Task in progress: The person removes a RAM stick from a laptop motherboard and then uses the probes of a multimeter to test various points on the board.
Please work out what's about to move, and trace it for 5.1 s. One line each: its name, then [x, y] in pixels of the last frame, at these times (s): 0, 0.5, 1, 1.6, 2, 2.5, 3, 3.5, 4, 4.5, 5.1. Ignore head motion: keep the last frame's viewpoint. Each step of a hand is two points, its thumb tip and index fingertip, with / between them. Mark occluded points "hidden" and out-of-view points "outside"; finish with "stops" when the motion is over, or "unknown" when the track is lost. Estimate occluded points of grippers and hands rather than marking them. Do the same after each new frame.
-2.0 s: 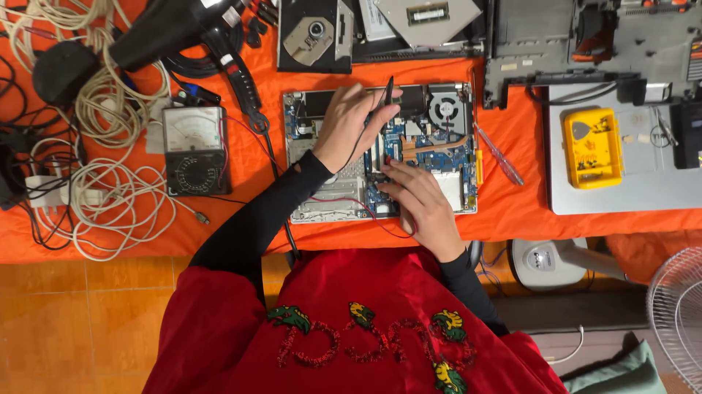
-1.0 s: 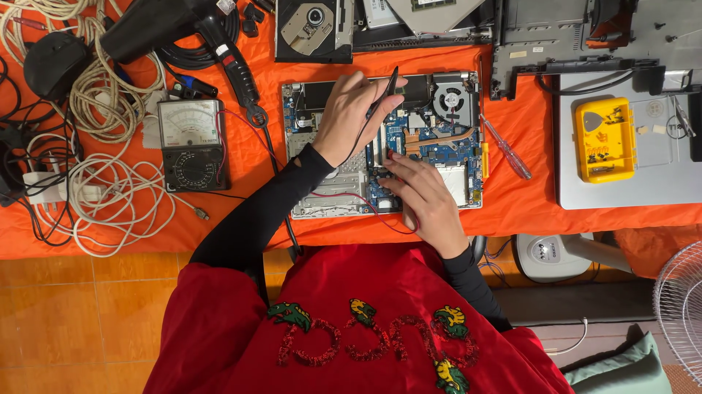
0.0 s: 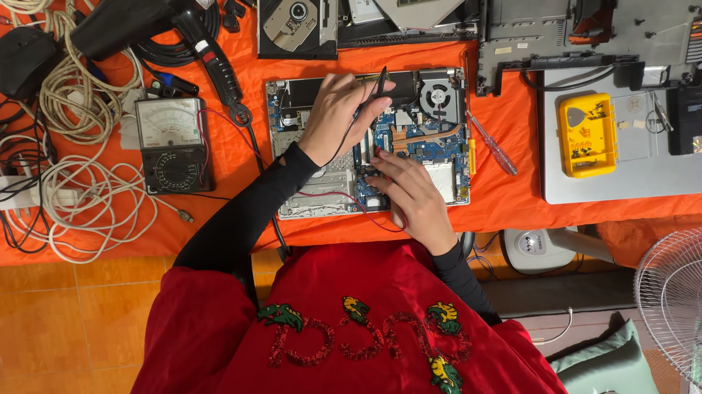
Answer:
left hand: [388, 104]/[391, 84] [386, 100]/[387, 79] [386, 99]/[387, 78] [386, 100]/[387, 78] [385, 102]/[387, 82] [387, 106]/[389, 87] [384, 101]/[385, 83] [383, 94]/[383, 75] [386, 96]/[385, 70] [385, 98]/[388, 75] [385, 104]/[389, 84]
right hand: [392, 190]/[373, 178] [392, 192]/[377, 184] [392, 195]/[376, 185] [392, 191]/[377, 182] [391, 192]/[374, 183] [392, 195]/[374, 183] [392, 198]/[375, 187] [388, 195]/[378, 189] [389, 195]/[384, 191] [390, 187]/[386, 183] [389, 192]/[373, 181]

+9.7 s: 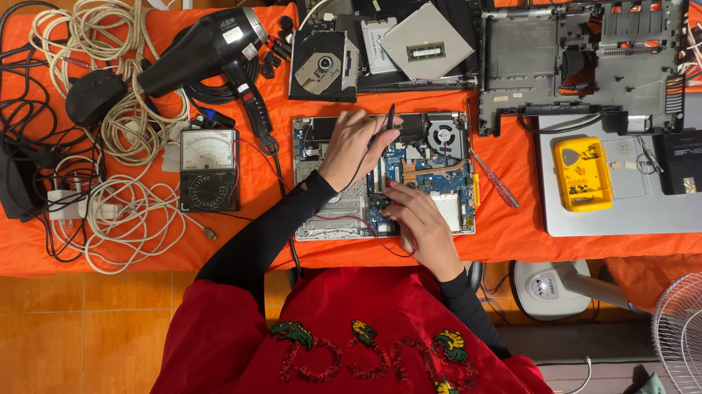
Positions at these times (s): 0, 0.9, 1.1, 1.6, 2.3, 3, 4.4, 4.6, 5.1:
left hand: [396, 134]/[396, 120] [396, 132]/[398, 119] [399, 135]/[402, 120] [401, 140]/[402, 126] [398, 134]/[399, 118] [398, 133]/[399, 115] [401, 135]/[401, 123] [402, 136]/[402, 124] [404, 143]/[406, 131]

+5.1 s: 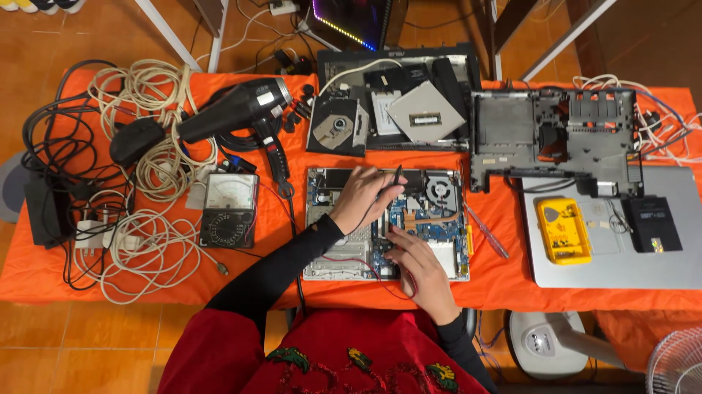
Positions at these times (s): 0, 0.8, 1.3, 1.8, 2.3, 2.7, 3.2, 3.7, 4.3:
black multimeter probe: [396, 176] [400, 173] [409, 174] [407, 170] [398, 167] [397, 162] [397, 159] [397, 154] [397, 151]
red multimeter probe: [392, 230] [394, 225] [400, 225] [400, 222] [393, 219] [393, 215] [391, 213] [391, 209] [393, 205]
left hand: [400, 192]/[402, 182] [404, 187]/[405, 180] [411, 187]/[413, 178] [410, 182]/[412, 173] [403, 180]/[404, 171] [401, 178]/[404, 168] [402, 175]/[403, 165] [402, 168]/[403, 158] [403, 166]/[404, 156]
right hand: [398, 260]/[390, 254] [399, 255]/[394, 250] [405, 256]/[397, 248] [406, 252]/[398, 245] [398, 247]/[391, 240] [397, 245]/[390, 238] [397, 242]/[389, 236] [399, 235]/[389, 230] [397, 232]/[391, 228]

